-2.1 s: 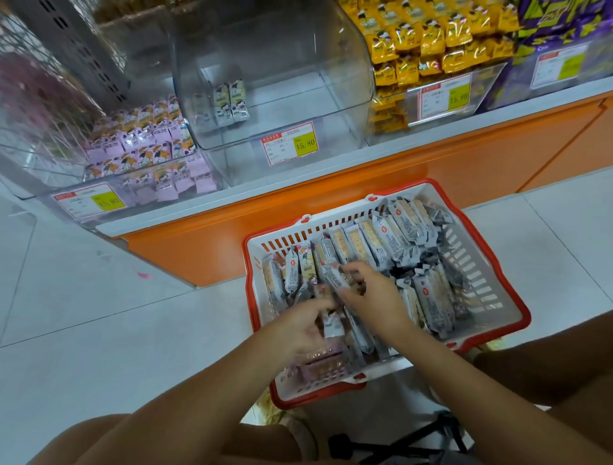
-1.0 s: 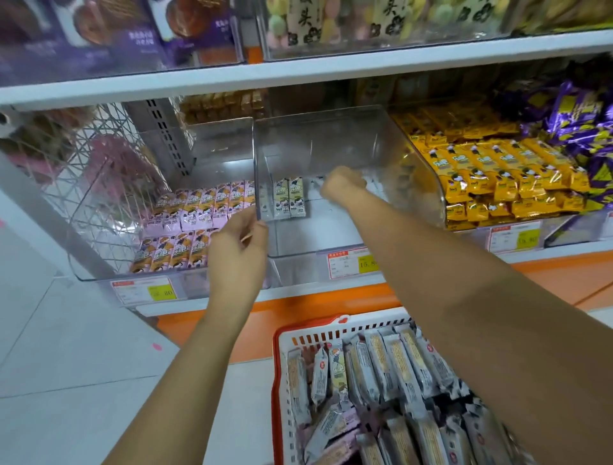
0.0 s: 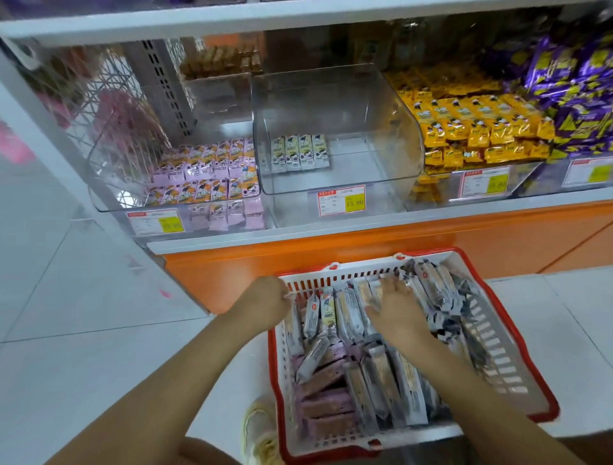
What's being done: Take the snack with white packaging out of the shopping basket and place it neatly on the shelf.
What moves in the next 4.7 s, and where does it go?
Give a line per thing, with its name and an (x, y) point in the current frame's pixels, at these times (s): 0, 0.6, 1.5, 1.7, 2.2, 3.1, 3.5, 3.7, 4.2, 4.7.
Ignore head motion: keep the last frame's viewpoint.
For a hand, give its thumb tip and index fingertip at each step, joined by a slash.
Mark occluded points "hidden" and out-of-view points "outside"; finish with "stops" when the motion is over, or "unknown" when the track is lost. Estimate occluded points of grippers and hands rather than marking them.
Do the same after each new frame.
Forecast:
pair of white snack packets: hidden (376, 287) (350, 286) (353, 258) (339, 134) (337, 148) stops
pair of white snack packets: hidden hidden hidden hidden hidden hidden hidden hidden (363, 298) (360, 317)
left hand: (288, 294)/(285, 301) (285, 341)/(271, 350) (341, 265)/(343, 268) (344, 237)/(344, 244) (271, 142)/(242, 128) (266, 183)/(259, 157) (289, 277)/(281, 293) (274, 331)/(267, 336) (274, 340)/(268, 346) (333, 297)/(322, 268)
right hand: (366, 299)/(383, 277) (360, 312)/(385, 283) (359, 285)/(324, 282) (378, 237)/(358, 236) (332, 147)/(343, 107) (332, 126)/(333, 141) (369, 298)/(372, 304) (376, 319)/(383, 306) (352, 318)/(376, 297) (360, 305)/(341, 309)

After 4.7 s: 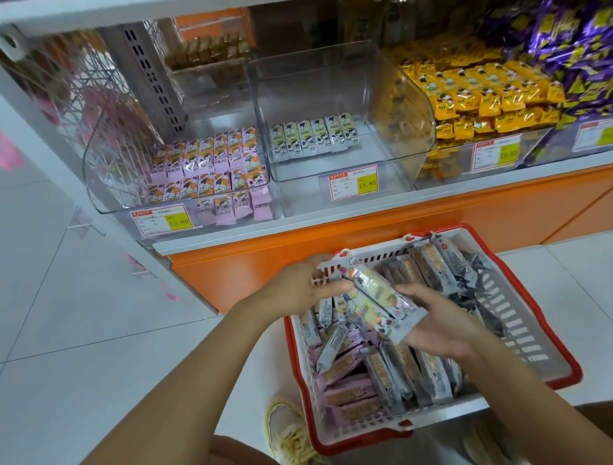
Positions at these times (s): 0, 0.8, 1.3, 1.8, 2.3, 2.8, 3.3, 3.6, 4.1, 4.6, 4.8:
pair of white snack packets: (381, 300) (344, 185) (304, 166) (301, 191) (295, 180) stops
pair of white snack packets: hidden hidden hidden hidden hidden (351, 286) (366, 282) (367, 287) (346, 289) (337, 292) (348, 289)
left hand: (354, 282)/(337, 255) (325, 144)/(330, 183) (284, 151)/(265, 135) (275, 164)/(266, 147) (293, 252)/(289, 271) (299, 331)/(292, 341) (299, 328)/(293, 330) (301, 329)/(292, 331) (302, 330)/(291, 334) (303, 325)/(288, 332) (290, 266)/(281, 286)
right hand: (381, 287)/(361, 294) (350, 208)/(348, 157) (301, 159)/(322, 146) (283, 171)/(297, 177) (323, 203)/(325, 212) (343, 305)/(356, 298) (369, 298)/(389, 279) (365, 306)/(382, 288) (345, 304)/(352, 310) (337, 311)/(348, 294) (346, 304)/(354, 308)

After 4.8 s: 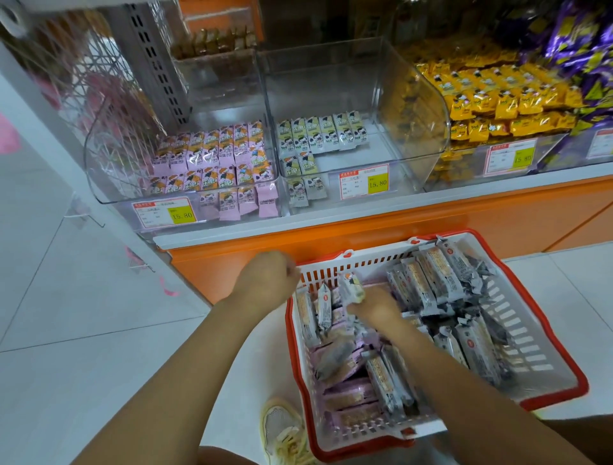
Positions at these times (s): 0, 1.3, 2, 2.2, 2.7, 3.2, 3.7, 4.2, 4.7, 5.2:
pair of white snack packets: (351, 290) (336, 159) stops
pair of white snack packets: hidden hidden hidden hidden hidden (430, 349) (419, 347) (398, 296) (366, 154) (361, 156)
left hand: (294, 266)/(285, 285) (298, 188)/(269, 141) (314, 225)/(310, 192) (343, 281)/(346, 294) (318, 326)/(304, 330) (320, 326)/(306, 334) (328, 331)/(310, 339) (404, 280)/(391, 286) (339, 141)/(345, 174) (329, 174)/(318, 168)
right hand: (349, 306)/(357, 311) (347, 158)/(361, 165) (368, 135)/(373, 151) (418, 175)/(429, 193) (418, 306)/(413, 285) (413, 370)/(458, 327) (415, 365)/(437, 339) (413, 281)/(385, 292) (366, 180)/(363, 117) (360, 165)/(370, 144)

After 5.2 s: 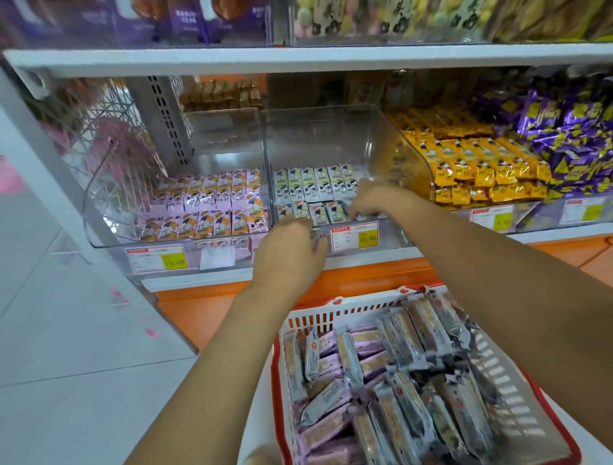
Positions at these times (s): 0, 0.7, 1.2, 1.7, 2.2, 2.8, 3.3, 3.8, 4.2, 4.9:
white snack packet: hidden hidden (390, 413) (385, 388) (381, 352) (388, 295) (362, 253) (383, 235) (359, 208) (363, 163)
white snack packet: hidden hidden (405, 391) (397, 384) (389, 331) (434, 289) (442, 270) (414, 199) (381, 197) (366, 156)
left hand: (322, 229)/(311, 221) (353, 292)/(342, 313) (303, 389)/(296, 390) (317, 401)/(302, 402) (403, 339)/(370, 354) (383, 274)/(382, 264) (341, 213)/(368, 217) (377, 215)/(385, 215) (367, 207)/(369, 200) (316, 221)/(330, 208)
right hand: (352, 217)/(361, 196) (392, 215)/(396, 228) (382, 431)/(421, 387) (382, 405)/(405, 379) (371, 368)/(394, 310) (460, 292)/(428, 294) (468, 284)/(440, 272) (427, 219)/(427, 207) (365, 225)/(379, 158) (372, 170)/(366, 153)

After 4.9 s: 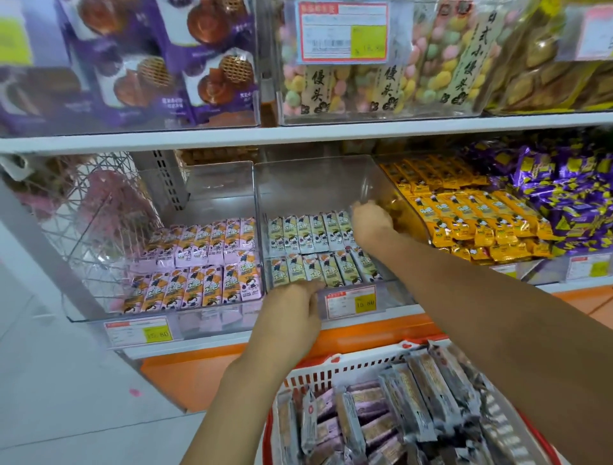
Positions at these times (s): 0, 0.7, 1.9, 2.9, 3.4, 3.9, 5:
white snack packet: (362, 206) (357, 211) (367, 218) stops
white snack packet: hidden hidden outside (369, 453) (363, 423) (367, 423) hidden
white snack packet: hidden hidden outside (389, 436) (431, 439) (416, 420) hidden
left hand: (310, 287)/(325, 269) (317, 293)/(326, 272) outside (377, 436)/(364, 444) (383, 430)/(361, 420) (366, 408)/(372, 408) (320, 301)/(314, 280)
right hand: (368, 221)/(362, 203) (370, 233)/(356, 206) outside/(392, 464) (388, 429)/(363, 422) (414, 428)/(407, 423) (416, 438)/(426, 396) (388, 245)/(381, 230)

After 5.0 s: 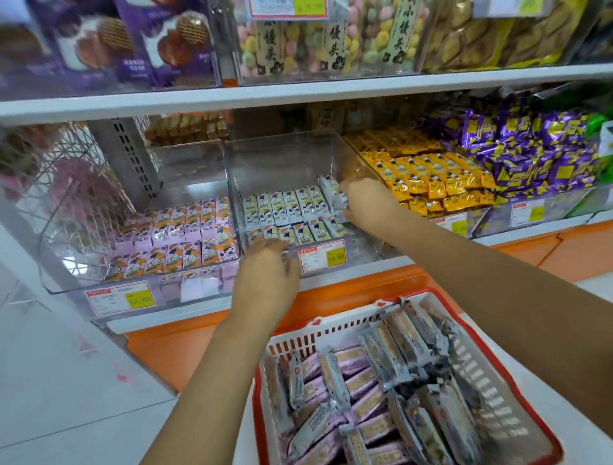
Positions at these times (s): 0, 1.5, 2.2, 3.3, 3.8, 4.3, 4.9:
bunch of white snack packets: hidden hidden hidden (442, 411) (419, 414) (365, 402) (349, 344)
left hand: (293, 254)/(287, 239) (295, 260)/(287, 233) (297, 256)/(299, 238) (290, 423)/(278, 434) (296, 425)/(283, 438) (376, 390)/(360, 371) (341, 333)/(341, 325)
right hand: (354, 206)/(348, 194) (362, 224)/(342, 218) (339, 211)/(356, 212) (430, 434)/(459, 408) (417, 447)/(435, 420) (360, 418)/(353, 391) (369, 337)/(357, 324)

